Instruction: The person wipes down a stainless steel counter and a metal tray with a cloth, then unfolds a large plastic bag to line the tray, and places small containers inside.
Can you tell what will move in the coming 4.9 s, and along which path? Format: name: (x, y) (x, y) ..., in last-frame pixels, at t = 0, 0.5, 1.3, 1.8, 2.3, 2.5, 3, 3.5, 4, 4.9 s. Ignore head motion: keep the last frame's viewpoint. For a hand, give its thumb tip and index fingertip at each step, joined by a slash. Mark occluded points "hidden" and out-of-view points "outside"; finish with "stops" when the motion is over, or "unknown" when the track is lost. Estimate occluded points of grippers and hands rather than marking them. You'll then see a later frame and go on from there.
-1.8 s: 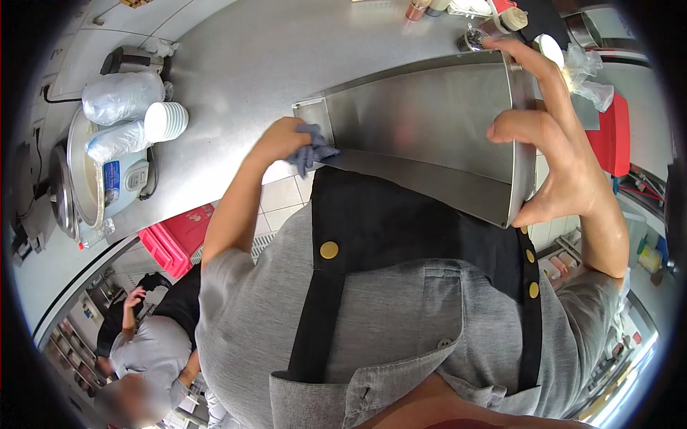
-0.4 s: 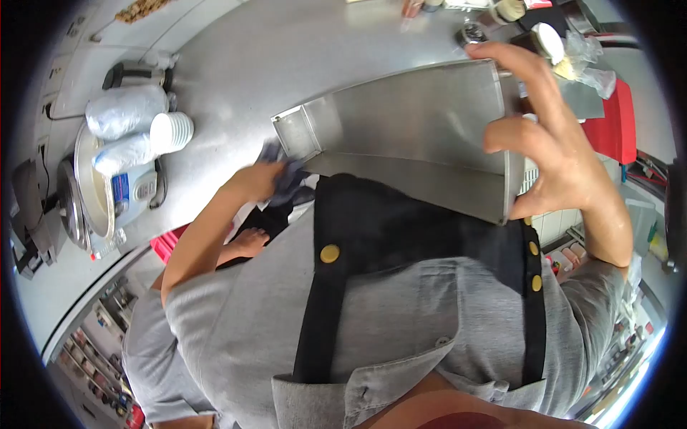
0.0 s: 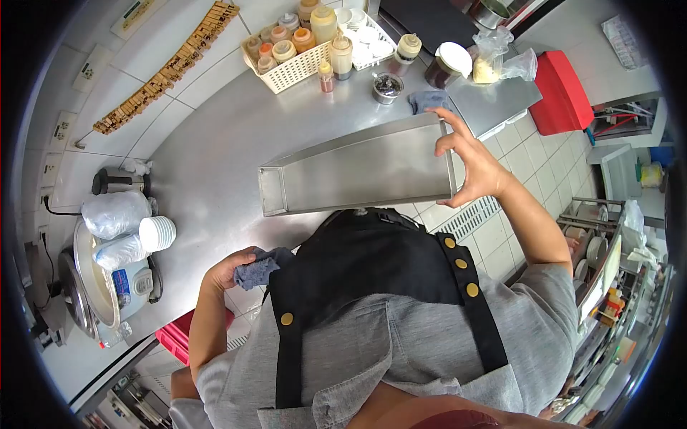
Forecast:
long stainless steel tray: (360, 169) (368, 152) (355, 151) stops
blue-gray cleaning cloth: (261, 268) (211, 286) (178, 233) (207, 314) (169, 231) (144, 218) (144, 218) (182, 206) (171, 197) (152, 189)
crumpled clear plastic scrap: (136, 166) (136, 166) (136, 166) (136, 166) (136, 166) (136, 166) (151, 149) (202, 174) (221, 149) (234, 134)
left hand: (255, 259)/(267, 255) (207, 286)/(213, 263) (215, 204)/(207, 191) (216, 304)/(209, 295) (206, 209)/(190, 212) (160, 166)/(153, 167) (173, 153)/(162, 151) (201, 183)/(191, 182) (162, 177)/(153, 194) (158, 165)/(146, 173)
right hand: (448, 199)/(440, 153) (448, 168)/(451, 140) (443, 180)/(454, 147) (455, 171)/(468, 148) (492, 188)/(498, 170) (488, 183)/(495, 167) (297, 133)/(286, 107) (205, 150)/(208, 155) (227, 121)/(231, 124) (242, 114)/(247, 116)

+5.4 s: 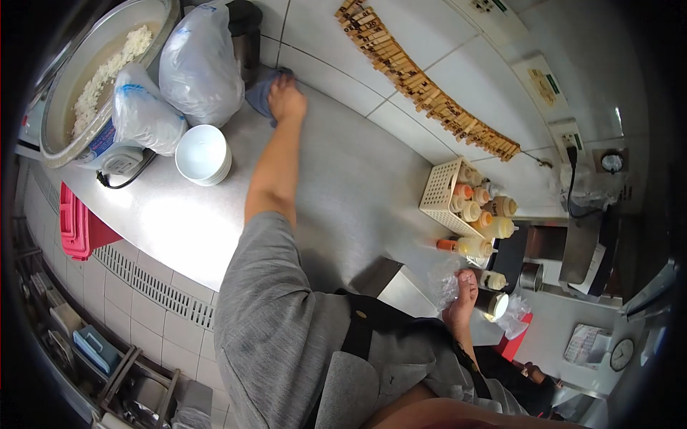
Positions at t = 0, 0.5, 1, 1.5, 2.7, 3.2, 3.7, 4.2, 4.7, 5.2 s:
blue-gray cleaning cloth: (268, 93) (372, 150) (409, 159) (348, 240) (341, 234) (197, 277) (322, 354) (279, 251) stops
crumpled clear plastic scrap: (444, 283) (459, 299) (460, 326) (452, 329) (410, 342) (415, 363) (410, 378) (332, 391) hidden hidden
left hand: (296, 90)/(293, 77) (397, 158)/(396, 142) (422, 176)/(432, 171) (355, 261)/(363, 267) (338, 259)/(359, 264) (200, 288)/(209, 280) (334, 361)/(344, 358) (280, 380)/(260, 359) (156, 403)/(146, 396) (110, 390)/(101, 381)
right hand: (463, 275)/(458, 277) (473, 297)/(469, 298) (476, 321)/(473, 321) (471, 318)/(461, 321) (405, 339)/(413, 331) (419, 351)/(417, 353) (406, 362)/(414, 362) (327, 364)/(328, 371) (165, 327)/(170, 322) (105, 306)/(109, 307)

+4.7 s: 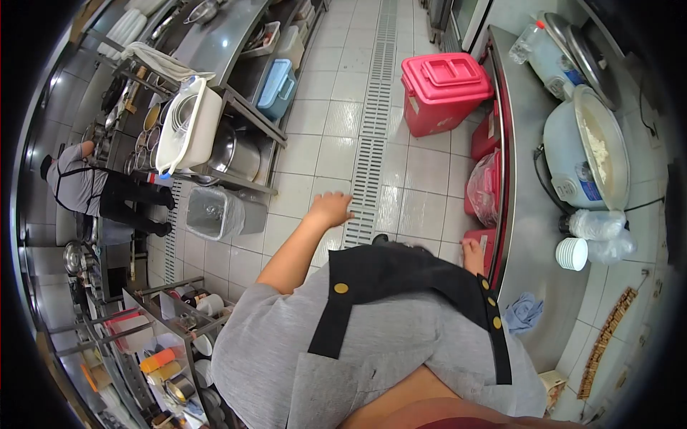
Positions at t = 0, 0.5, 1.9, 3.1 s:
left hand: (353, 218)/(350, 200) (338, 139)/(336, 122) (210, 219)/(210, 218) (365, 315)/(372, 316)
right hand: (464, 241)/(463, 242) (412, 139)/(409, 142) (304, 143)/(309, 140) (267, 284)/(267, 283)

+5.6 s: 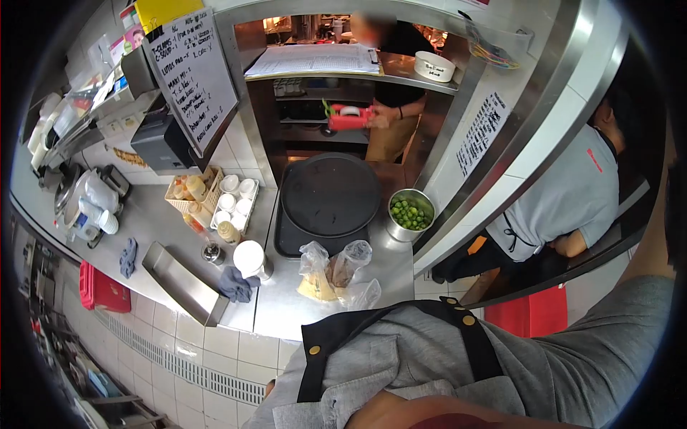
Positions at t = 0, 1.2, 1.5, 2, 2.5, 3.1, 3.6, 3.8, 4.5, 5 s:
roll of translucent plastic bags: hidden hidden hidden hidden hidden (429, 276) (271, 386) (291, 397) (288, 420) (283, 418)
red carrier bag: hidden hidden hidden hidden hidden hidden hidden hidden (317, 327) (301, 351)
left hand: (292, 351)/(288, 350) (295, 371)/(293, 368) (298, 364)/(296, 363) (300, 360)/(299, 360) (301, 355)/(300, 356) (291, 366)/(286, 365) (290, 388)/(285, 381) (297, 397)/(299, 395) (290, 420)/(295, 418) (285, 417)/(290, 417)

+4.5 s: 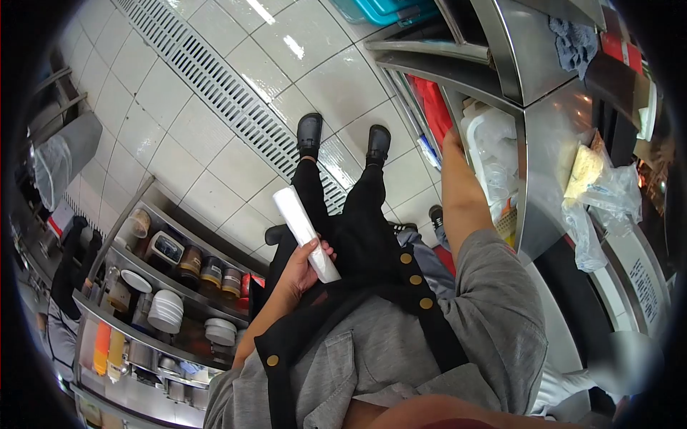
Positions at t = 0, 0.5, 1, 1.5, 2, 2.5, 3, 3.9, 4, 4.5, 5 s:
roll of translucent plastic bags: (306, 234) (305, 230) (268, 210) (260, 220) (265, 225) (274, 181) (248, 199) (264, 203) (256, 212) (175, 241) hidden
red carrier bag: (432, 109) (412, 130) (534, 228) hidden hidden hidden hidden hidden hidden hidden hidden
red carrier bag: hidden hidden (338, 118) (338, 118) (338, 118) (338, 118) (336, 112) outside outside stops
left hand: (316, 240)/(320, 237) (313, 235)/(317, 233) (285, 215)/(286, 215) (279, 223)/(273, 219) (284, 227)/(281, 225) (291, 182)/(290, 187) (267, 197)/(260, 199) (275, 198)/(277, 202) (267, 207)/(270, 210) (184, 235)/(191, 235) unknown
right hand: (455, 121)/(458, 126) (400, 172)/(401, 168) (566, 241)/(568, 223) (667, 191)/(665, 184) unknown

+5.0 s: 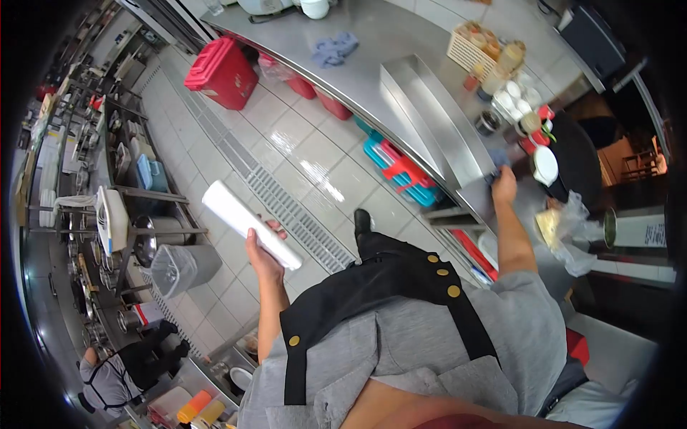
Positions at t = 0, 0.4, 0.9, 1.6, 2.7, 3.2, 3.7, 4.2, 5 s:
roll of translucent plastic bags: (251, 224) (248, 101) (255, 34) (282, 2) (329, 6) (329, 9) (302, 34) (308, 73) (536, 145)
left hand: (250, 230)/(263, 217) (252, 112)/(255, 106) (245, 32)/(243, 32) outside outside outside (211, 26)/(206, 38) (194, 40)/(192, 52) (347, 34)/(340, 44)
right hand: (501, 177)/(501, 167) (391, 68)/(391, 63) (279, 32)/(257, 41) (322, 10)/(312, 16) outside/(338, 7) outside/(340, 4) outside/(311, 12) (321, 17)/(313, 30) (567, 123)/(550, 121)

